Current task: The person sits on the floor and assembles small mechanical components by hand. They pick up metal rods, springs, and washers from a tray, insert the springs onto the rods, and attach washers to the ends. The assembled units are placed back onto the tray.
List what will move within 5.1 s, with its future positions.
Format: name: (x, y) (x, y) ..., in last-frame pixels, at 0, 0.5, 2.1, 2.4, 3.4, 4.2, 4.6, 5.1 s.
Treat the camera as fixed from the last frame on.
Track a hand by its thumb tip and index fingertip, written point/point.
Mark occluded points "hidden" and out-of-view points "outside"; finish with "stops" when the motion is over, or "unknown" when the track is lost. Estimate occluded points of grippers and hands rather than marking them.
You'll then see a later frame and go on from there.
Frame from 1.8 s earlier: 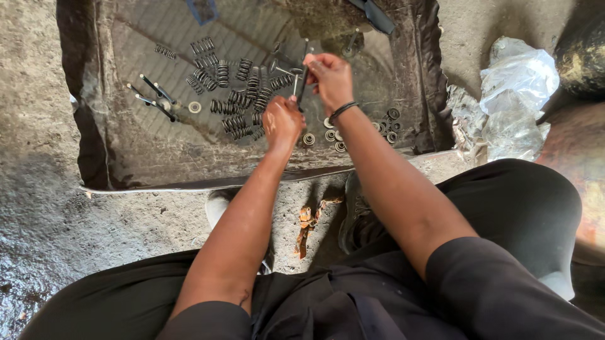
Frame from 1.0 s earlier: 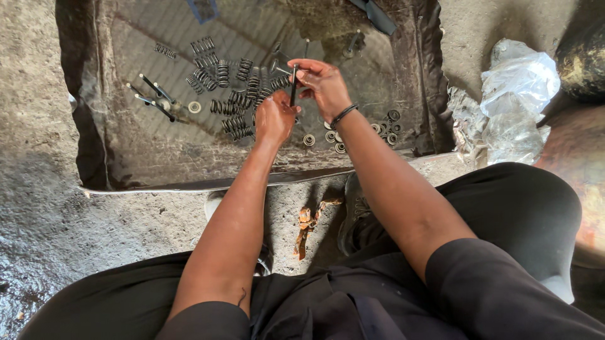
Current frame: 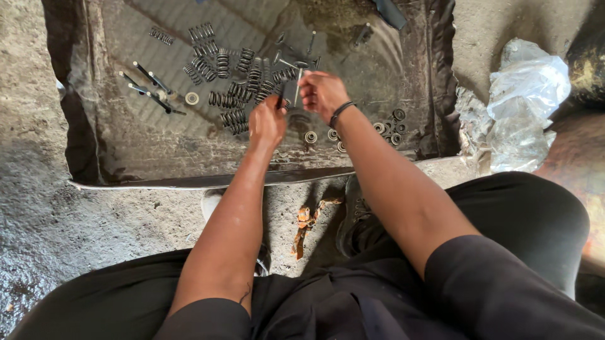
dark engine valve: (282, 96) (270, 105) (258, 99) hidden hidden (284, 111) (279, 105) (269, 106)
left hand: (281, 108)/(280, 104) (262, 94)/(280, 103) (254, 81)/(266, 94) (254, 88)/(262, 89) (303, 114)/(303, 102) (281, 110)/(281, 112) (257, 115)/(270, 93) (250, 103)/(254, 95)
right hand: (307, 74)/(304, 84) (344, 79)/(336, 88) (327, 75)/(323, 76) (260, 50)/(260, 65) (298, 102)/(281, 95) (285, 121)/(288, 119) (301, 105)/(300, 107) (287, 106)/(286, 107)

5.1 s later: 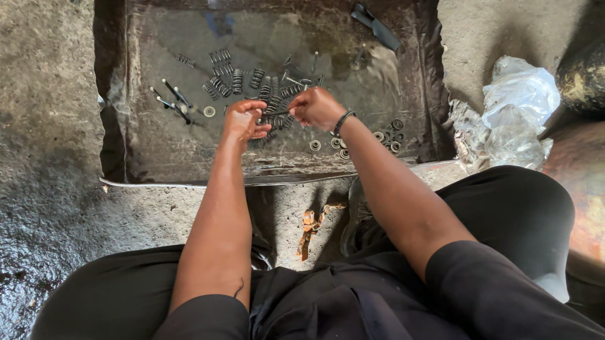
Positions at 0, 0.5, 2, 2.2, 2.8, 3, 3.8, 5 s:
dark engine valve: (277, 113) (277, 117) (288, 120) (288, 120) (298, 120) (305, 124) (273, 124) (178, 129)
left hand: (260, 112)/(264, 106) (264, 100)/(264, 115) (282, 108)/(274, 118) (282, 109)/(275, 118) (284, 82)/(271, 98) (275, 62)/(285, 76) (264, 125)/(267, 126) (181, 126)/(180, 125)
right hand: (292, 111)/(292, 113) (298, 119)/(298, 118) (305, 123)/(304, 121) (303, 123)/(304, 122) (313, 122)/(314, 127) (318, 125)/(320, 131) (275, 125)/(282, 130) (289, 144)/(294, 149)

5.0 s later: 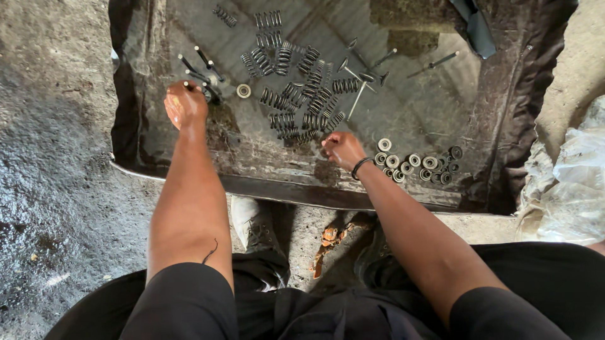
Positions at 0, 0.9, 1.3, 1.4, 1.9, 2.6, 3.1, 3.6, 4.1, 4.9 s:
dark engine valve: (192, 92) hidden hidden hidden hidden hidden hidden hidden (177, 98) (177, 98)
silver engine valve: (357, 98) (357, 98) (357, 98) (357, 98) (357, 98) (357, 98) (357, 98) (357, 98) (349, 100) (341, 113)
left hand: (196, 88)/(194, 86) (186, 73)/(179, 66) (184, 76)/(185, 77) (183, 77)/(183, 76) (184, 77)/(183, 75) (183, 74)/(179, 78) (186, 74)/(180, 78) (208, 47)/(204, 39) (331, 158)/(328, 149) (326, 126)/(325, 125)
right hand: (324, 143)/(326, 148) (323, 146)/(326, 151) (324, 147)/(326, 153) (324, 148)/(326, 154) (324, 149)/(328, 156) (325, 151)/(329, 156) (326, 152)/(329, 158) (327, 151)/(330, 157) (341, 117)/(341, 111) (342, 97)/(336, 109)

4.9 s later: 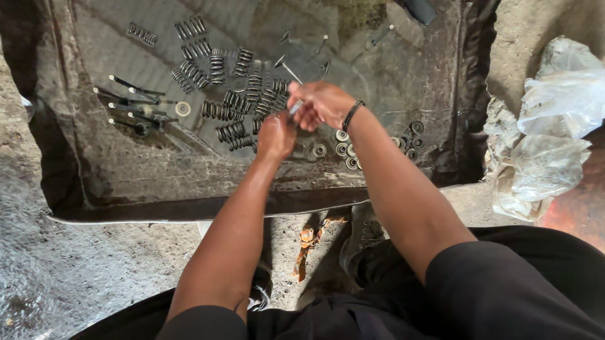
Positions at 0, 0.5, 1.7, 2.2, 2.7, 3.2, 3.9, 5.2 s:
silver engine valve: (294, 110) (258, 107) (260, 111) (269, 136) (281, 167) (297, 206) stops
left hand: (293, 120)/(292, 119) (274, 123)/(277, 110) (262, 103)/(270, 109) (259, 85)/(272, 84) (272, 109)/(300, 113) (268, 115)/(306, 139) (264, 114)/(309, 137) (249, 122)/(314, 142)
right hand: (300, 88)/(298, 102) (384, 70)/(376, 81) (311, 80)/(308, 91) (276, 70)/(268, 100) (276, 144)/(270, 119) (285, 175)/(272, 142) (293, 169)/(273, 137) (292, 152)/(274, 127)

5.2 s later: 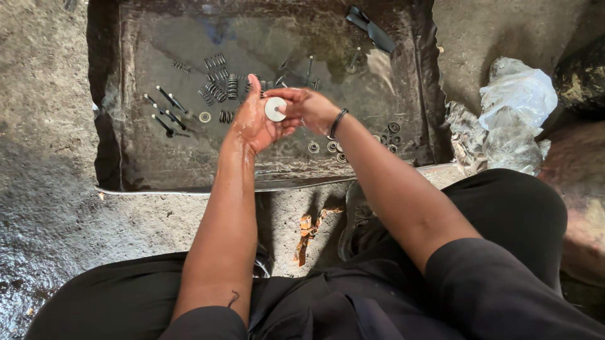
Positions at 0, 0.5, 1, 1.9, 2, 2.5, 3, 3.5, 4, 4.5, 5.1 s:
silver engine valve: (276, 109) (279, 110) (273, 111) (274, 113) (273, 113) (280, 116) (274, 111) (275, 113) (272, 114) (274, 120) (280, 125)
left hand: (248, 76)/(293, 96) (252, 77)/(294, 97) (239, 75)/(286, 103) (242, 77)/(288, 103) (239, 78)/(285, 108) (251, 80)/(295, 100) (243, 77)/(288, 102) (248, 77)/(291, 102) (244, 77)/(288, 104) (253, 83)/(290, 110) (262, 89)/(296, 112)
right hand: (279, 109)/(266, 96) (272, 114)/(268, 104) (276, 101)/(264, 97) (276, 100)/(264, 100) (274, 109)/(262, 100) (272, 109)/(267, 108) (267, 117)/(262, 103) (273, 107)/(266, 103) (270, 124)/(262, 105) (271, 113)/(264, 113) (276, 114)/(274, 118)

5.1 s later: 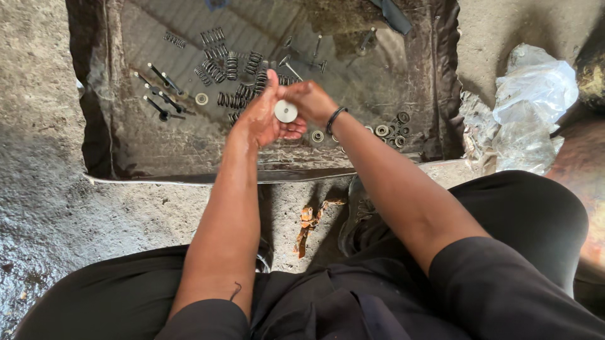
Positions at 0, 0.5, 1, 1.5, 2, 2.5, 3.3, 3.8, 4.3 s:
silver engine valve: (285, 110) (286, 100) (276, 91) (270, 98) (266, 102) (263, 101) (257, 77) (282, 91) (277, 102)
left hand: (268, 71)/(303, 98) (263, 71)/(297, 94) (251, 68)/(287, 84) (266, 90)/(275, 89) (253, 85)/(276, 93) (265, 93)/(253, 83) (257, 87)/(261, 92) (280, 83)/(283, 95) (254, 70)/(257, 71)
right hand: (281, 97)/(279, 102) (325, 91)/(318, 95) (329, 81)/(318, 87) (273, 86)/(271, 83) (340, 86)/(333, 93) (291, 72)/(287, 72) (258, 74)/(257, 79) (284, 65)/(284, 61) (294, 101)/(293, 106)

